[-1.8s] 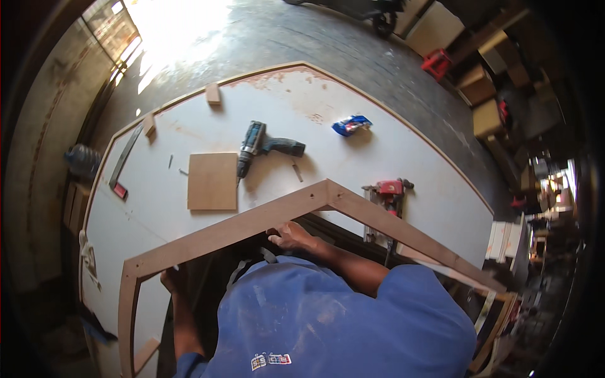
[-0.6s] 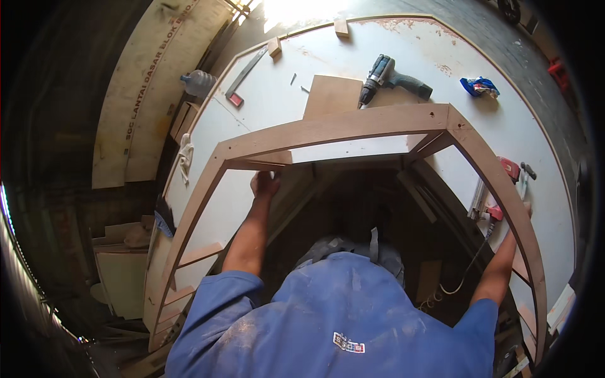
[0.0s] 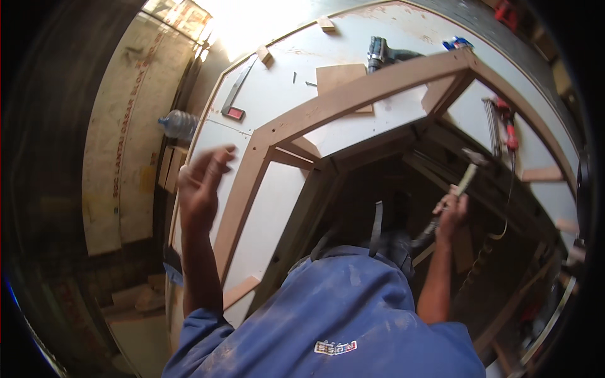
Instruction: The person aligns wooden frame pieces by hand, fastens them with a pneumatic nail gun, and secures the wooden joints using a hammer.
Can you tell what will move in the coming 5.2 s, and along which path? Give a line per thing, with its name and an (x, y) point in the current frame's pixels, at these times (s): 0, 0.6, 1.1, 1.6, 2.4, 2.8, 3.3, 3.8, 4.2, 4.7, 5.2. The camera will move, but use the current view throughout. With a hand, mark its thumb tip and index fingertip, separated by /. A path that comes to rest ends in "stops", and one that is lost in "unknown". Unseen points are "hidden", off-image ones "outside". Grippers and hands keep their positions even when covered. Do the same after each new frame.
ball-peen hammer: (455, 196) (310, 216) (314, 215) (310, 217) (298, 207) (296, 200) (295, 200) (296, 204) (298, 202) (397, 282) (429, 271)
left hand: (233, 155)/(242, 150) (282, 145)/(264, 115) stops
right hand: (456, 189)/(452, 189) (320, 193)/(311, 203) (323, 188)/(314, 196) (322, 191)/(313, 200) (315, 187)/(303, 193) (313, 186)/(303, 191) (312, 186)/(301, 191) (314, 189)/(304, 194) (316, 184)/(307, 190) (408, 271)/(407, 274) (428, 251)/(428, 258)

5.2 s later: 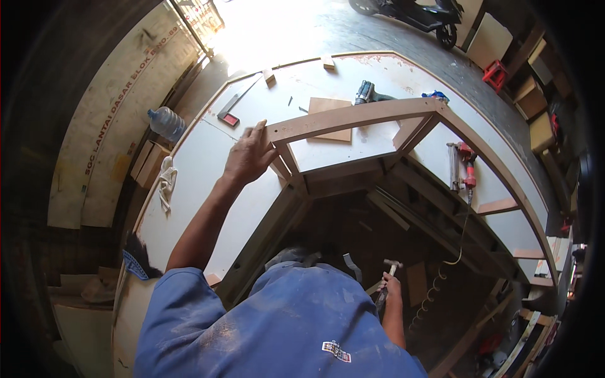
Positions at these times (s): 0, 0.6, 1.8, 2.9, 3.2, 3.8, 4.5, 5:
ball-peen hammer: (387, 285) (387, 206) (291, 108) (355, 158) (353, 157) (362, 157) (384, 123) (381, 105)
left hand: (276, 150)/(261, 122) (278, 150)/(262, 133) (229, 155)/(230, 172) (240, 131)/(239, 148) (241, 132)/(238, 147) (251, 124)/(248, 145) (276, 136)/(257, 143) (306, 178)/(301, 177)
right hand: (385, 272)/(385, 278) (385, 219)/(391, 221) (299, 118)/(286, 112) (329, 157)/(316, 168) (327, 158)/(314, 168) (332, 152)/(319, 163) (373, 121)/(372, 123) (377, 113)/(383, 104)

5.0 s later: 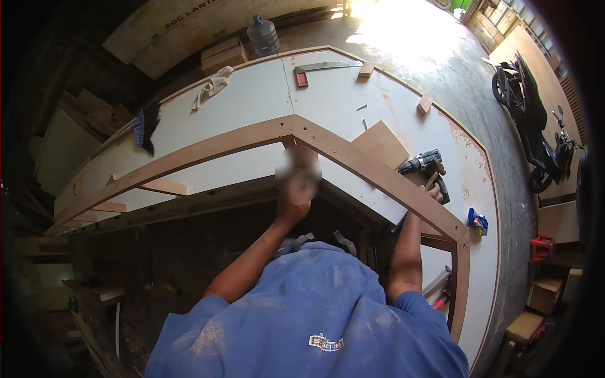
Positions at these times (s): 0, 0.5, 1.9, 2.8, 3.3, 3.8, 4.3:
square plywood board: (380, 147) (379, 149) (352, 138) (346, 169) (338, 170) (339, 170) (354, 171)
left hand: (310, 183)/(307, 178) (318, 184)/(319, 186) (351, 146)/(332, 130) (349, 184)/(350, 182) (348, 183)/(345, 180) (350, 186)/(347, 180) (347, 189)/(342, 185)
right hand: (424, 186)/(436, 185) (374, 169)/(388, 174) (368, 165)/(377, 168) (371, 180)/(371, 172) (359, 178)/(357, 173) (358, 180)/(355, 174) (377, 173)/(381, 159)

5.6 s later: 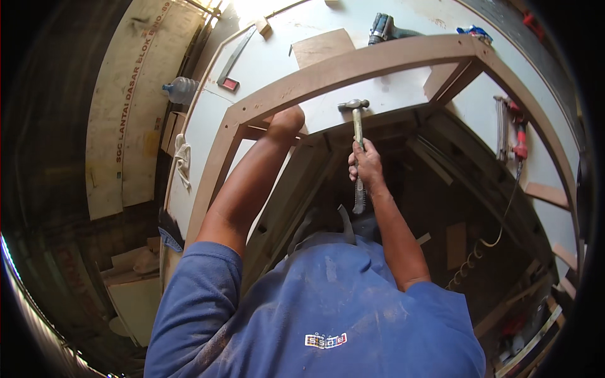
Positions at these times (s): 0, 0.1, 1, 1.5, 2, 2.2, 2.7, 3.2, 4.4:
ball-peen hammer: (359, 151) (347, 159) (322, 169) (324, 169) (404, 148) (410, 97) (415, 44) (394, 47) (394, 47)
square plywood board: (323, 49) (323, 49) (323, 49) (323, 49) (323, 49) (323, 49) (331, 50) (331, 50) (314, 122)
left hand: (289, 118)/(288, 114) (289, 117)/(288, 113) (293, 116)/(292, 115) (294, 116)/(292, 115) (326, 122)/(319, 112) (336, 91)/(317, 81) (332, 73)/(299, 70) (325, 71)/(303, 73) (341, 179)/(335, 181)
right hand: (357, 141)/(353, 139) (348, 147)/(342, 146) (324, 162)/(323, 153) (327, 163)/(327, 154) (395, 150)/(401, 137) (395, 92)/(400, 87) (406, 62)/(421, 52) (348, 61)/(354, 45) (333, 105)/(322, 101)

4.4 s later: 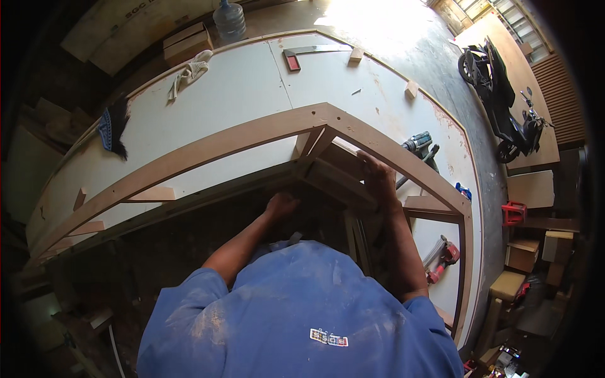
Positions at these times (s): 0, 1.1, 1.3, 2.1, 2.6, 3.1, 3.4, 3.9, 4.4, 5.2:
ball-peen hammer: (425, 159) (425, 159) (425, 159) (425, 159) (425, 159) (409, 162) (410, 169) (403, 210) (329, 214) (353, 213)
square plywood board: (342, 161) (344, 162) (343, 161) (348, 160) (390, 139) (376, 147) stops
teal cordless drill: (419, 145) (419, 145) (419, 145) (419, 145) (419, 145) (419, 145) (419, 145) (435, 171) (425, 196) (425, 196)
left hand: (300, 204)/(291, 202) (253, 221)/(241, 218) (252, 221)/(240, 218) (251, 214)/(239, 209) (277, 205)/(269, 203) (298, 110)/(285, 104) (326, 99)/(295, 112) (333, 100)/(313, 112) (329, 91)/(315, 97) (325, 92)/(310, 99)
right hand: (363, 163)/(361, 154) (362, 162)/(357, 153) (361, 162)/(357, 152) (367, 165)/(364, 155) (397, 151)/(396, 146) (391, 166)/(397, 170) (398, 169)/(397, 168) (390, 202)/(392, 205) (344, 192)/(329, 184) (366, 191)/(358, 180)

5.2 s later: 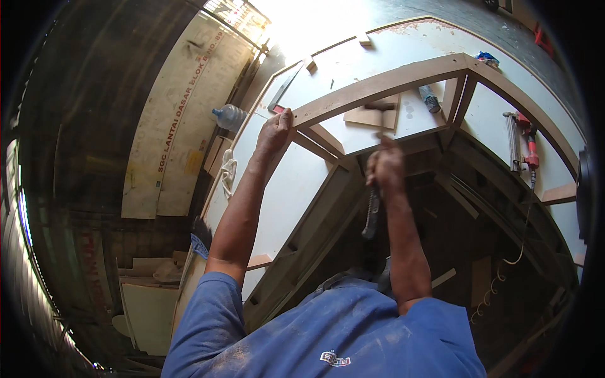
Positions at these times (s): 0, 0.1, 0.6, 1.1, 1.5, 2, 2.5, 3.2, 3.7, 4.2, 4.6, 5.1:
ball-peen hammer: (378, 165) (407, 151) (388, 138) (363, 160) (332, 161) (331, 162) (351, 155) (388, 183) (369, 142) (327, 107) (341, 69) (379, 43)
teal cordless drill: (427, 95) (427, 95) (427, 95) (427, 95) (427, 95) (427, 95) (427, 95) (427, 95) (427, 95) (399, 72) (405, 71) (406, 80)
right hand: (380, 140)/(370, 139) (405, 135)/(393, 131) (414, 133)/(404, 129) (374, 140)/(370, 148) (345, 139)/(343, 141) (340, 144)/(338, 147) (379, 127)/(374, 136) (391, 169)/(393, 169) (410, 134)/(414, 135) (410, 104)/(413, 106) (412, 82)/(415, 83) (413, 72)/(417, 71)

